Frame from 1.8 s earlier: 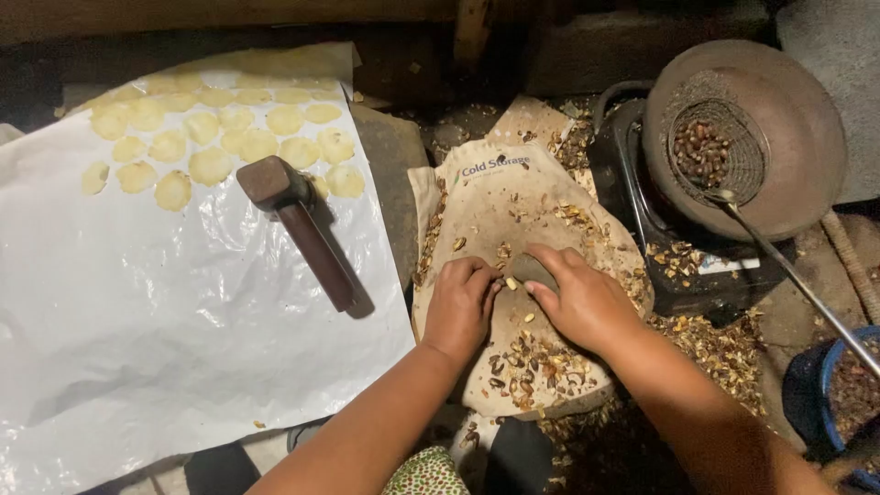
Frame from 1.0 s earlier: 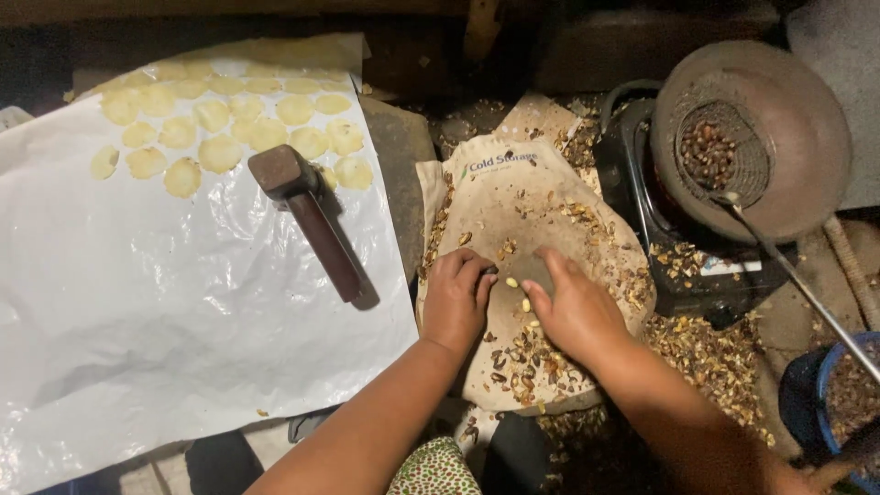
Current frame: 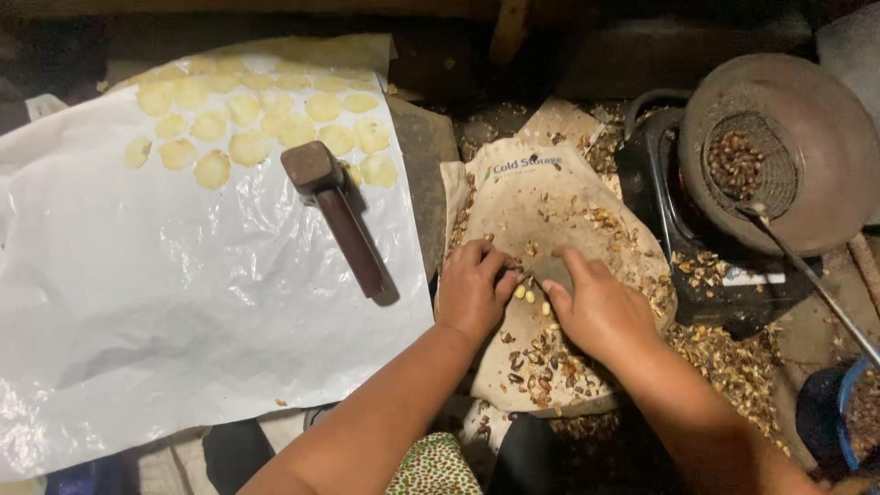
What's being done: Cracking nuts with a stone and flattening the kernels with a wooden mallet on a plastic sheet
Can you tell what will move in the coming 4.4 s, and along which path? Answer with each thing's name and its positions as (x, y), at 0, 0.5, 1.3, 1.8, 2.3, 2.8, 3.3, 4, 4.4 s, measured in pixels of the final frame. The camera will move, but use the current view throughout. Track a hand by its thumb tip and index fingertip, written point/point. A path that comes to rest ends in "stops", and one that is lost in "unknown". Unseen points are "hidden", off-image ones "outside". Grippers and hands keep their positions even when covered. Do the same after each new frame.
grey rounded stone: (551, 274) (530, 259) (513, 267) (597, 253) stops
small bunch of pale yellow kernels: (529, 297) (529, 297) (529, 297) (529, 297) (529, 297) (507, 302) (486, 306) (422, 258) hidden
left hand: (517, 277)/(509, 267) (502, 273)/(496, 266) (498, 293)/(480, 251) (504, 291)/(485, 288) (508, 287)/(504, 279) (491, 267)/(508, 275) (490, 283)/(506, 290) (406, 223)/(443, 233) (236, 194)/(242, 187)
right hand: (550, 287)/(556, 254) (531, 282)/(536, 250) (509, 285)/(508, 251) (552, 311)/(554, 305) (569, 329)/(561, 319) (533, 306)/(519, 296) (572, 330)/(564, 313) (532, 227)/(521, 200) (308, 204)/(355, 193)

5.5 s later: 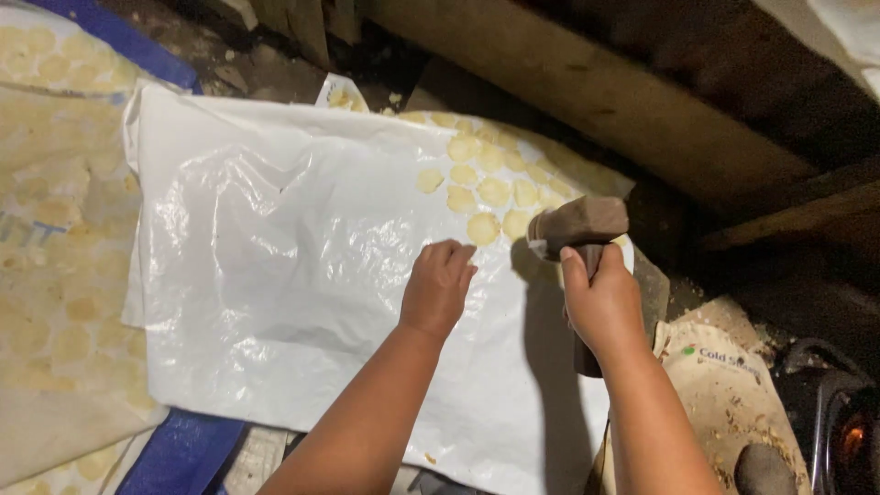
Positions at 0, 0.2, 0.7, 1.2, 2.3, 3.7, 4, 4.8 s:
brown wooden mallet: (584, 257) (552, 285) (541, 278) (551, 279) (552, 264) (517, 270) (610, 154) (481, 236)
small bunch of pale yellow kernels: hidden (473, 266) hidden hidden hidden (440, 246) (458, 243) hidden
left hand: (472, 268)/(471, 254) (474, 272)/(469, 266) (482, 247)/(470, 257) (467, 268)/(467, 261) (451, 272)/(468, 254) (438, 251)/(434, 247) (453, 251)/(448, 246) (420, 239)/(424, 214)
right hand: (562, 257)/(584, 274) (538, 282)/(560, 289) (526, 286)/(552, 286) (523, 285)/(555, 287) (521, 270)/(554, 278) (493, 278)/(523, 286) (584, 177)/(621, 173) (474, 265)/(499, 262)

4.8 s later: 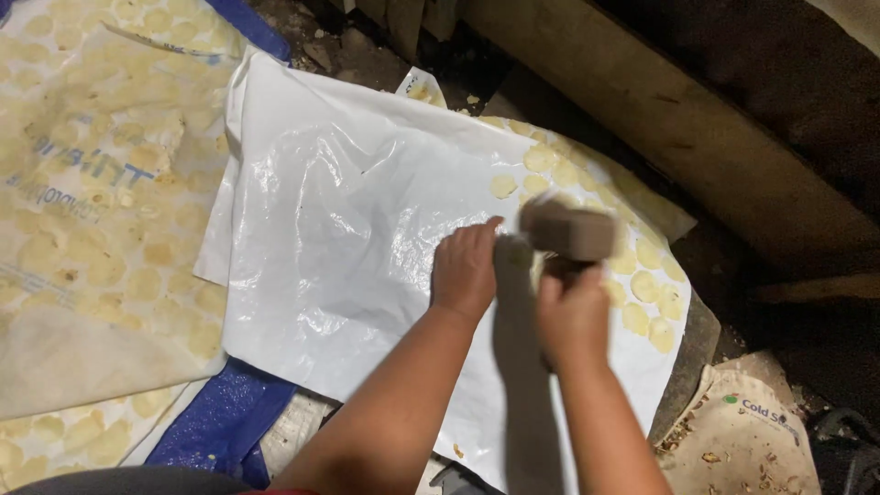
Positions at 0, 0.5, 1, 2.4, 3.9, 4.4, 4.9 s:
brown wooden mallet: (567, 253) (548, 250) (547, 271) (613, 371) (620, 376) stops
left hand: (491, 244)/(500, 221) (475, 247)/(483, 231) (475, 247)/(484, 235) (599, 284)/(583, 221) outside outside outside
right hand: (549, 279)/(571, 281) (527, 261)/(560, 262) (532, 283)/(557, 284) (602, 383)/(616, 394) outside outside outside

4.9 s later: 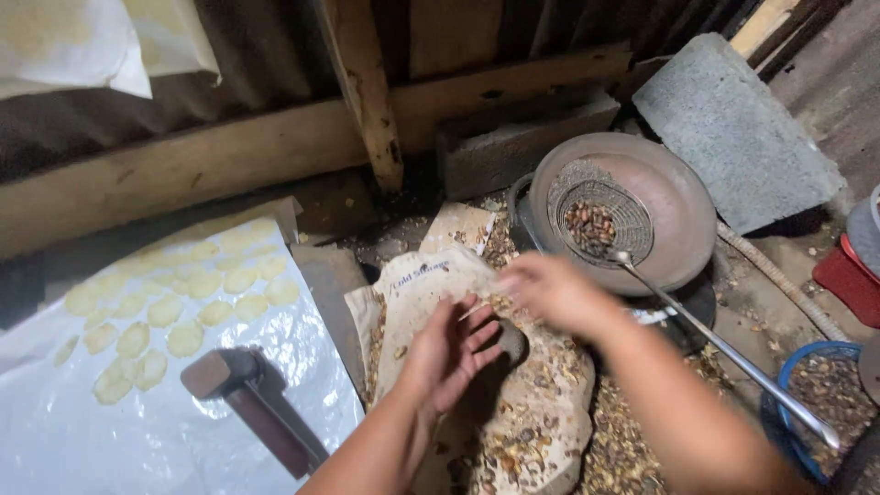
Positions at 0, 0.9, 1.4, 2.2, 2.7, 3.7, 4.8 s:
grey rounded stone: (509, 342) (534, 388) (502, 379) (471, 391) (469, 371) (467, 375) (421, 389)
handful of brown roasted nuts: (547, 265) (477, 391) (447, 387) (437, 381) (417, 390) (414, 391) (393, 396)
left hand: (442, 296)/(479, 296) (479, 394)/(475, 386) (448, 391)/(448, 377) (440, 388)/(435, 379) (422, 397)/(421, 380) (416, 395)/(413, 387) (402, 409)/(392, 384)
right hand: (513, 287)/(501, 277) (523, 411)/(532, 369) (483, 391)/(498, 356) (464, 414)/(464, 374) (464, 388)/(473, 354) (456, 392)/(465, 357) (415, 418)/(412, 376)

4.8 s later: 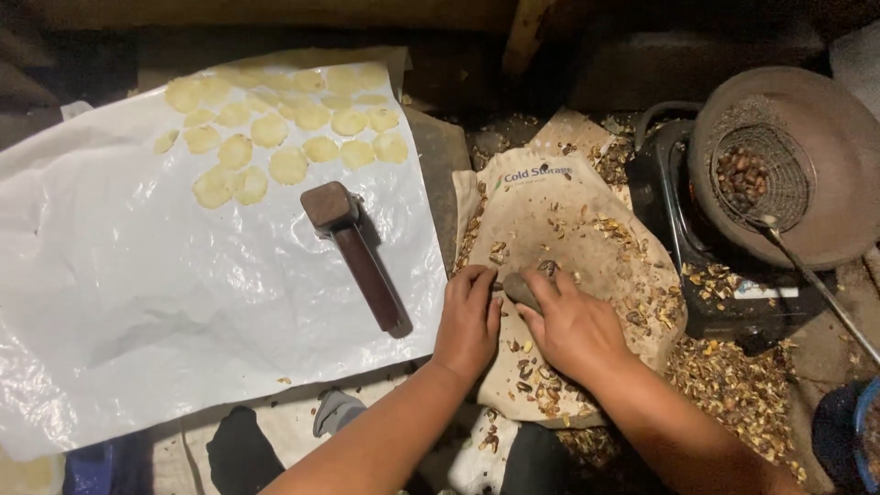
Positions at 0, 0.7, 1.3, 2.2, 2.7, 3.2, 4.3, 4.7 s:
grey rounded stone: (524, 289) (528, 289) (548, 267) (510, 274) (547, 269) (605, 283) (624, 280) (624, 280)
left hand: (501, 301)/(497, 274) (501, 298)/(503, 272) (506, 297)/(496, 259) (492, 298)/(479, 260) (501, 310)/(488, 264) (423, 311)/(421, 297) (502, 345)/(511, 337) (523, 292)/(517, 286)
right hand: (523, 312)/(525, 272) (532, 313)/(528, 273) (544, 289)/(555, 247) (514, 296)/(515, 259) (547, 294)/(543, 250) (590, 305)/(589, 256) (561, 312)/(566, 306) (578, 332)/(566, 325)

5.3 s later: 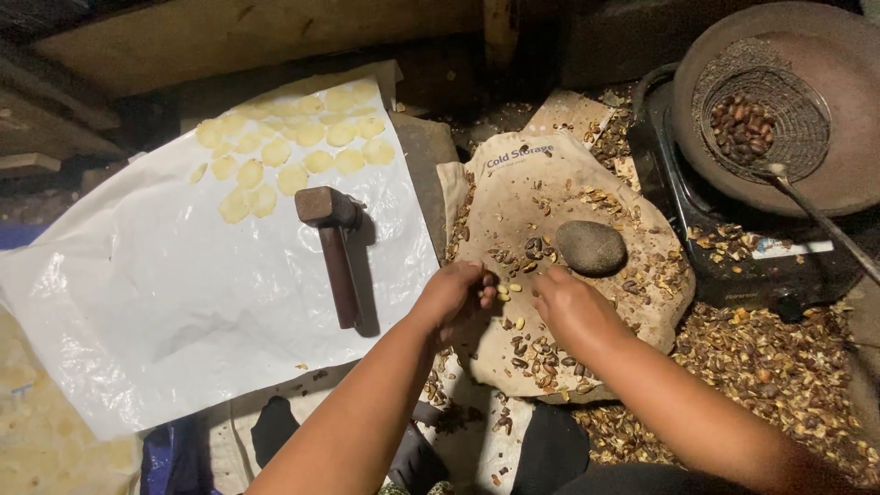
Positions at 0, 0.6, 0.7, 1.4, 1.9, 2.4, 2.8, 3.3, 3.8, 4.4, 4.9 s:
handful of pale yellow kernels: (507, 292) (525, 299) (520, 290) (490, 299) (470, 305) (530, 290) (588, 276) (601, 297) (596, 305) (504, 334) hidden
left hand: (478, 267)/(483, 271) (459, 247)/(471, 259) (472, 273)/(477, 260) (452, 277)/(472, 276) (471, 279)/(489, 280) (514, 308)/(524, 317) (437, 370)/(432, 373) (425, 390)/(431, 381) (420, 382)/(421, 375) (488, 306)/(515, 306) (214, 180)/(244, 168)
right hand: (532, 298)/(533, 289) (528, 317)/(531, 310) (521, 294)/(522, 286) (519, 306)/(507, 288) (540, 303)/(546, 320) (516, 278)/(491, 285) (581, 241)/(568, 246) (589, 273)/(577, 284) (586, 280)/(575, 292) (540, 344)/(498, 344) (336, 271)/(387, 244)

